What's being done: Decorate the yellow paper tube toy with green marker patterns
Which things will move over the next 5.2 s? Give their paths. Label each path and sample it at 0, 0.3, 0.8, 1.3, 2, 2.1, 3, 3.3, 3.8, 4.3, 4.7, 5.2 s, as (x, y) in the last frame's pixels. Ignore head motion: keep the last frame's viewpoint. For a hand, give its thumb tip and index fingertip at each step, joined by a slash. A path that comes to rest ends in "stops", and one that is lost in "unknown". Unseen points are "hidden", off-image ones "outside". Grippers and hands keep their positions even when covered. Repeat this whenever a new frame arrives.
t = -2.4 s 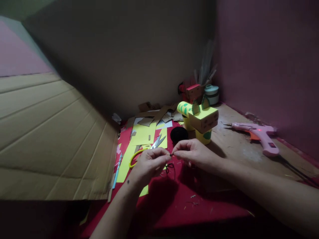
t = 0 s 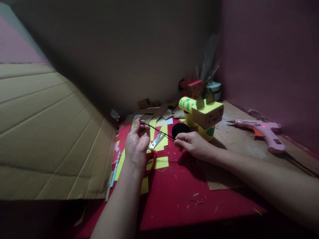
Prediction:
black yarn bundle: (159, 131) (163, 134) hidden hidden (176, 142) (177, 142) (178, 142) (179, 139) (180, 147) (182, 142) (183, 143) (176, 145)
left hand: (136, 119)/(137, 119) (142, 119)/(144, 119) (183, 145)/(183, 138) (179, 146)/(183, 145) (178, 139)/(179, 142) (178, 138)/(178, 141) (179, 133)/(177, 133) (180, 135)/(182, 133) (181, 135)/(181, 134) (185, 137)/(184, 133) (185, 138)/(185, 137) (173, 132)/(175, 131)
right hand: (171, 143)/(172, 144) (174, 144)/(175, 147) (175, 147)/(174, 144) (175, 144)/(174, 144) (176, 140)/(179, 146) (176, 139)/(178, 145) (173, 140)/(171, 140) (174, 142)/(172, 142) (182, 138)/(179, 136) (182, 137)/(183, 143) (185, 139)/(182, 148) (186, 137)/(179, 135)

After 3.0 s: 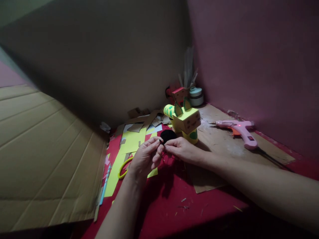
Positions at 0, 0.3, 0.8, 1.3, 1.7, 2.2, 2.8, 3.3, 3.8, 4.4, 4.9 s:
black yarn bundle: (164, 150) (164, 147) (165, 155) (167, 150) (168, 151) (161, 154) (156, 149) (150, 157) (156, 166) (155, 147) (170, 176)
left hand: (162, 141)/(162, 141) (163, 144)/(166, 141) (163, 143)/(165, 142) (168, 145)/(168, 141) (169, 146)/(170, 145) (157, 141)/(159, 140) (153, 147)/(155, 147) (141, 147)/(138, 147) (145, 141)/(145, 142) (142, 134)/(145, 134) (171, 203)/(183, 210)
right hand: (159, 149)/(158, 148) (160, 150)/(159, 150) (167, 146)/(164, 144) (167, 145)/(168, 151) (169, 147)/(168, 156) (170, 144)/(163, 143) (153, 140)/(153, 154) (159, 158)/(156, 163) (151, 159)/(146, 159) (162, 148)/(160, 142) (170, 163)/(165, 168)

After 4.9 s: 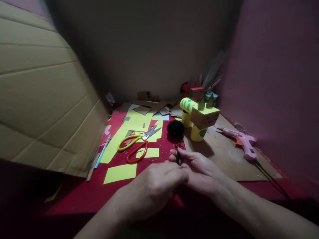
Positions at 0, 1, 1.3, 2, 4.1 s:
black yarn bundle: (178, 158) (183, 150) (189, 152) (188, 150) (204, 188)
scissors with yellow and red handles: (141, 140) (141, 140) (141, 140) (141, 140) (165, 166)
left hand: (179, 179)/(188, 187) (206, 199)/(205, 207) (209, 204)/(209, 209) (184, 183)/(193, 173) (170, 166)/(165, 171)
right hand: (175, 149)/(173, 151) (182, 152)/(184, 155) (186, 145)/(182, 153) (184, 152)/(184, 153) (195, 161)/(197, 157)

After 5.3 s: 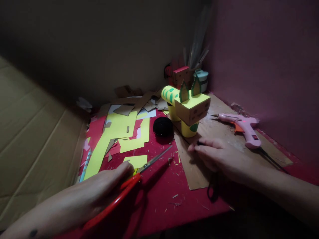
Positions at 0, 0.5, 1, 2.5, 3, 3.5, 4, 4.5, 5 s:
black yarn bundle: (213, 186) hidden hidden hidden (197, 183) (182, 164) (176, 149) (171, 154) (168, 150)
scissors with yellow and red handles: (137, 175) (140, 174) (144, 173) (135, 172) (119, 178) stops
short black yarn piece: hidden hidden hidden (181, 156) (162, 149) (148, 137) (159, 149) (168, 152) hidden
right hand: (193, 150)/(190, 151) (183, 145)/(185, 146) (190, 149)/(192, 152) (181, 158)/(191, 159) (160, 153)/(167, 156) (167, 135)/(164, 136) (170, 129)/(165, 128) (162, 132)/(159, 130) (159, 134)/(157, 132)

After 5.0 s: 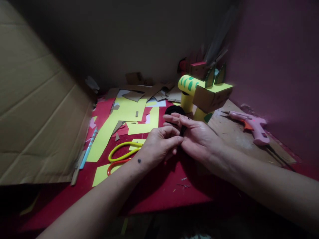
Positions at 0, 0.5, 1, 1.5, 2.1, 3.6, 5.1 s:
black yarn bundle: (182, 133) (175, 144) (175, 144) (174, 145) (175, 147) (176, 149) (182, 138)
left hand: (185, 139)/(180, 141) (175, 133)/(169, 132) (175, 131)/(168, 133) (176, 136)/(171, 139) (177, 142)/(177, 134) (177, 134)/(175, 133) (180, 123)/(181, 125)
right hand: (175, 117)/(174, 114) (180, 135)/(175, 122) (175, 135)/(175, 120) (176, 136)/(172, 125) (176, 136)/(174, 124) (175, 143)/(172, 145) (178, 143)/(179, 140)

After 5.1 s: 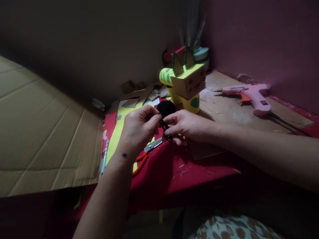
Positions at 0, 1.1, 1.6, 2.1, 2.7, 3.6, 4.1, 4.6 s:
black yarn bundle: (166, 131) (163, 134) (170, 139) (168, 139) (169, 137) stops
short black yarn piece: hidden hidden hidden hidden hidden (162, 124) (170, 124) hidden
left hand: (162, 118)/(162, 119) (159, 120)/(155, 124) (164, 123)/(162, 127) (164, 121)/(161, 127) (164, 120)/(161, 122) (161, 123)/(158, 127) (170, 125)/(167, 120) (169, 121)/(166, 126)
right hand: (166, 136)/(164, 134) (167, 139)/(159, 137) (160, 133)/(150, 114) (165, 130)/(161, 130) (161, 123)/(165, 126) (165, 120)/(168, 121) (168, 128)/(169, 126) (164, 124)/(170, 127)

